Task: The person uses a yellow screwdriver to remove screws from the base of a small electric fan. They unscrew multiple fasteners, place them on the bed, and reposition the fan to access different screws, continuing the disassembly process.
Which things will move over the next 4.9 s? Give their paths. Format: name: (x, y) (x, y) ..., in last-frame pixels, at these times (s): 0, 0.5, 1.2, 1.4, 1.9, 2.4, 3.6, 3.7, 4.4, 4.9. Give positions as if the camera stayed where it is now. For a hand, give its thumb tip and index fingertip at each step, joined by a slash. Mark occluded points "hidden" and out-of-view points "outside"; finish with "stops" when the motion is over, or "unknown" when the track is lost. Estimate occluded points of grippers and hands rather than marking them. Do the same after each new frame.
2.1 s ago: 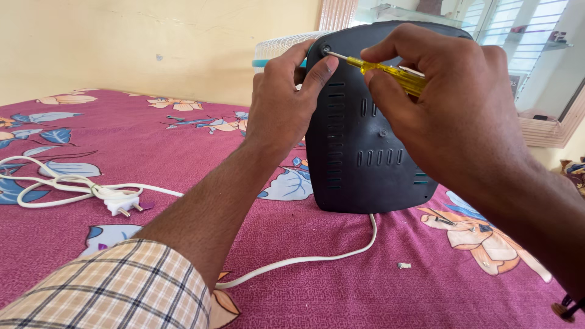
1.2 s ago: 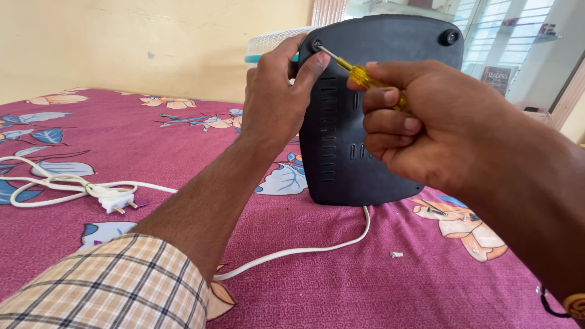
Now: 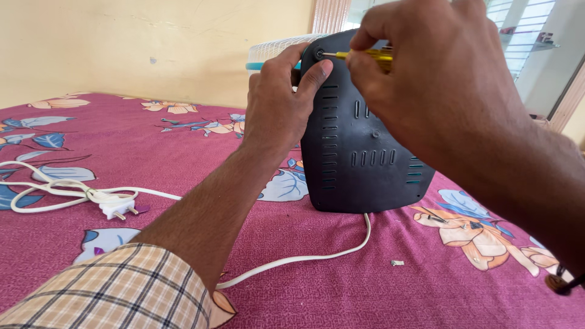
yellow screwdriver: (370, 56) (346, 68) (379, 75) (382, 62) (384, 68) (355, 62) (378, 70) (385, 74) (376, 59) (370, 62)
left hand: (331, 62)/(319, 48) (334, 63)/(324, 57) (342, 60)/(331, 49) (337, 64)/(330, 51) (339, 59)/(330, 50) (339, 60)/(330, 50) (342, 61)/(330, 48) stops
right hand: (363, 58)/(372, 50) (360, 66)/(354, 86) (394, 60)/(393, 69) (385, 71)/(384, 67) (378, 73)/(378, 58) (372, 70)/(370, 77) (376, 79)/(363, 64) (377, 85)/(369, 59) (379, 70)/(370, 52) (377, 74)/(359, 60)

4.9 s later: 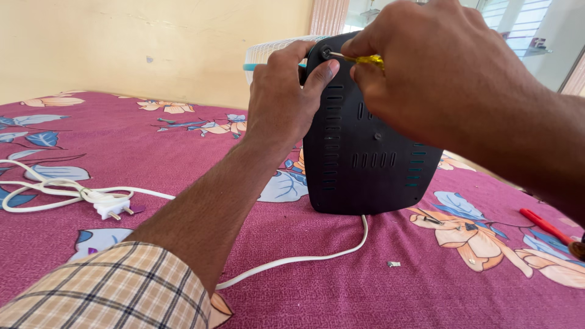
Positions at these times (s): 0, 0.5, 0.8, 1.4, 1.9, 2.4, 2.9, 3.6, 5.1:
small electric fan with black base: (376, 127) (375, 127) (360, 129) (368, 124) (382, 126) (381, 126) (377, 126) stops
yellow screwdriver: (367, 60) (351, 61) (365, 72) (377, 83) (386, 71) (362, 61) (356, 64) (403, 87) (394, 59)
small silver screw: (326, 52) (326, 54) (333, 51) (333, 49) (333, 49) (335, 51) (333, 50) (325, 46) (335, 42)
left hand: (341, 61)/(324, 55) (336, 64)/(326, 53) (340, 63)/(330, 53) (340, 56)/(332, 45) (338, 60)/(327, 38) (339, 63)/(331, 46) (339, 61)/(329, 49) (330, 59)/(320, 41) (354, 52)/(342, 35)
right hand: (375, 73)/(356, 58) (365, 52)/(366, 74) (370, 53)/(388, 66) (394, 75)/(354, 74) (377, 78)/(372, 57) (377, 68)/(371, 62) (366, 55)/(345, 75) (411, 65)/(369, 82) (385, 58)/(390, 48)

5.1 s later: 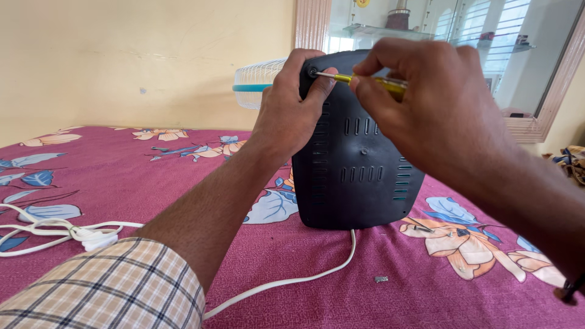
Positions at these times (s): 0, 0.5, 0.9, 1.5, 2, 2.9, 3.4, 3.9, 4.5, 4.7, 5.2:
small electric fan with black base: (364, 142) (365, 144) (350, 145) (354, 144) (367, 145) (362, 145) stops
yellow screwdriver: (370, 82) (360, 74) (347, 93) (365, 120) (417, 145) (474, 216) (459, 202) (429, 224) (410, 230) stops
small silver screw: (313, 72) (317, 74) (321, 72) (297, 88) stops
left hand: (335, 76)/(323, 61) (337, 76)/(329, 64) (343, 74)/(330, 66) (342, 67)/(332, 62) (338, 78)/(318, 59) (266, 125)/(273, 140) (271, 178)/(278, 174) (256, 173)/(260, 169) (267, 176)/(270, 172) (263, 161)/(266, 157) (263, 104)/(253, 106)
right hand: (361, 83)/(366, 73) (361, 74)/(360, 71) (348, 88)/(335, 114) (376, 103)/(344, 118) (417, 123)/(386, 148) (464, 226)/(458, 219) (444, 190)/(439, 195) (412, 204)/(417, 191) (411, 205)/(413, 203) (425, 199)/(419, 198) (487, 198)/(477, 191)

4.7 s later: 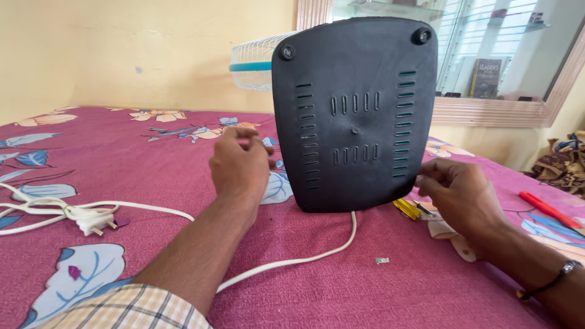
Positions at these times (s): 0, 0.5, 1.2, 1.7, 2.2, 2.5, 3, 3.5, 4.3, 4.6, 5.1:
small silver screw: hidden hidden (439, 211) (446, 199) (454, 186) (460, 177) (449, 174) (440, 175) (381, 176) (360, 177) (348, 189)
left hand: (256, 139)/(258, 135) (253, 74)/(243, 78) (386, 176)/(386, 154) (465, 200)/(468, 167) (432, 204)/(447, 162) (440, 180)/(438, 159) (443, 173)/(441, 173) (439, 174)/(436, 172) (266, 134)/(250, 133) (324, 176)/(310, 161) (333, 176)/(327, 162)
right hand: (419, 179)/(413, 177) (481, 177)/(472, 170) (447, 212)/(451, 207) (458, 197)/(459, 200) (474, 196)/(475, 201) (474, 177)/(467, 177) (464, 175)/(453, 179) (459, 175)/(447, 182) (425, 181)/(418, 188) (370, 184)/(367, 181) (352, 193)/(351, 193)

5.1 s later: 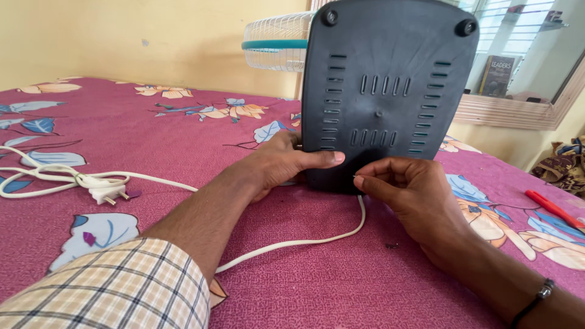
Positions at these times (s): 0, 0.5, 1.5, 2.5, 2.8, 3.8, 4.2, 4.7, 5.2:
small electric fan with black base: (381, 101) (368, 61) (340, 38) (336, 41) (335, 39) (335, 42) (334, 46) (336, 39) (334, 38)
yellow screwdriver: (408, 195) (408, 195) (408, 195) (408, 195) (408, 195) (408, 195) (408, 195) (405, 181) (433, 156)
small silver screw: (354, 176) (369, 154) (330, 133) hidden hidden hidden (329, 138) stops
left hand: (341, 162)/(334, 149) (336, 117)/(336, 124) (326, 96)/(330, 107) (325, 98)/(328, 115) (327, 97)/(329, 113) (327, 101)/(327, 116) (322, 105)/(318, 117) stops
right hand: (359, 180)/(357, 180) (374, 158)/(375, 157) (339, 136)/(341, 132) (335, 138)/(334, 138) (334, 139)/(336, 147) (326, 144)/(339, 152) (413, 138)/(415, 153) (392, 192)/(406, 181) (444, 164)/(435, 163)

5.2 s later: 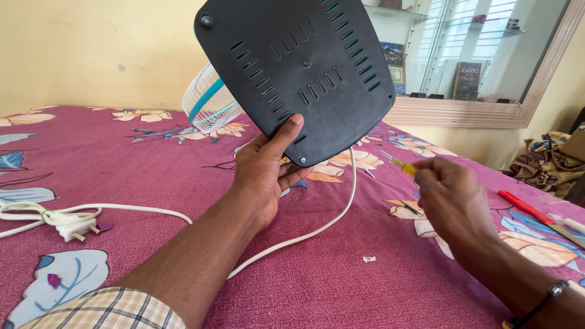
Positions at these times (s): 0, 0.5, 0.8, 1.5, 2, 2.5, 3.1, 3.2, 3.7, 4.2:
yellow screwdriver: (409, 169) (389, 121) (352, 155) (342, 179) (341, 180) (345, 179) (323, 175) (324, 167) (333, 178) (353, 177)
small silver screw: (303, 160) (303, 160) (303, 160) (304, 150) (306, 149) (309, 150) stops
left hand: (298, 122)/(298, 135) (299, 115)/(301, 128) (298, 112)/(307, 123) (302, 113)/(305, 123) (304, 113)/(307, 126) (305, 115)/(307, 125) (308, 118)/(313, 130) (309, 120)/(313, 134) (307, 118)/(311, 133) (303, 120)/(307, 132)
right hand: (423, 174)/(415, 174) (399, 136)/(397, 104) (362, 150)/(367, 133) (355, 174)/(355, 162) (353, 174)/(352, 159) (354, 175)/(346, 160) (331, 162)/(332, 160) (348, 173)/(351, 179) (360, 182)/(361, 168) (351, 175)/(348, 154)

